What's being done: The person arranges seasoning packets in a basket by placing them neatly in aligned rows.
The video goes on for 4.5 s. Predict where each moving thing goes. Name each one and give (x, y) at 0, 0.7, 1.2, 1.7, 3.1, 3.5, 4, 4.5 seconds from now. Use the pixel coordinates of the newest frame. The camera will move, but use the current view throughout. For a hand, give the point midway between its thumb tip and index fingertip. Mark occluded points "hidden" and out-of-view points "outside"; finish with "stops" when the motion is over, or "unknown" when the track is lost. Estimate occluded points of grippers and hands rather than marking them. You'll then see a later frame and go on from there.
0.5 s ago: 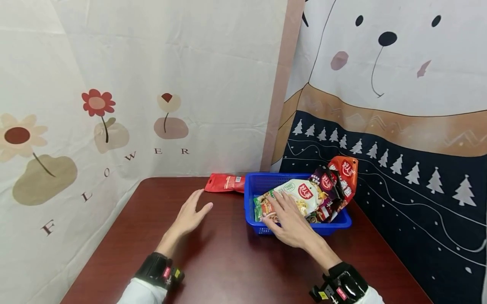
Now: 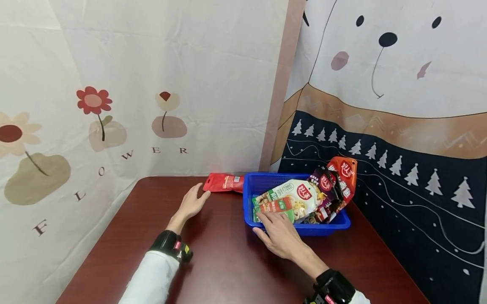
red packet of dried chili: (226, 182) (226, 182) (229, 182) (225, 188) (220, 196) (211, 205) stops
left hand: (205, 188) (227, 189) (234, 187) (231, 193) (228, 197) (219, 207) (213, 202) (220, 203)

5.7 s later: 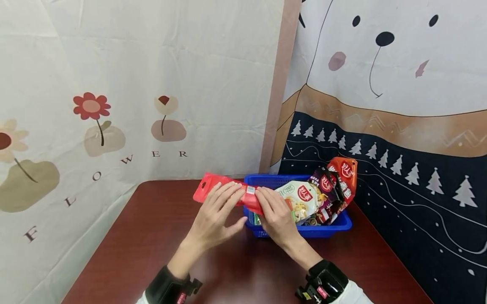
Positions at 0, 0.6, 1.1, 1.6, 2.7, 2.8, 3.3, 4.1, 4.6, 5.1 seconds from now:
red packet of dried chili: (235, 193) (252, 175) (248, 178) (247, 181) (259, 200) (260, 199) (285, 175) (276, 182) (276, 186) (278, 192)
left hand: (245, 204) (230, 189) (247, 190) (244, 189) (250, 207) (252, 206) (244, 198) (249, 211) stops
right hand: (257, 201) (262, 198) (255, 201) (254, 203) (265, 185) (266, 185) (296, 165) (286, 175) (288, 182) (295, 188)

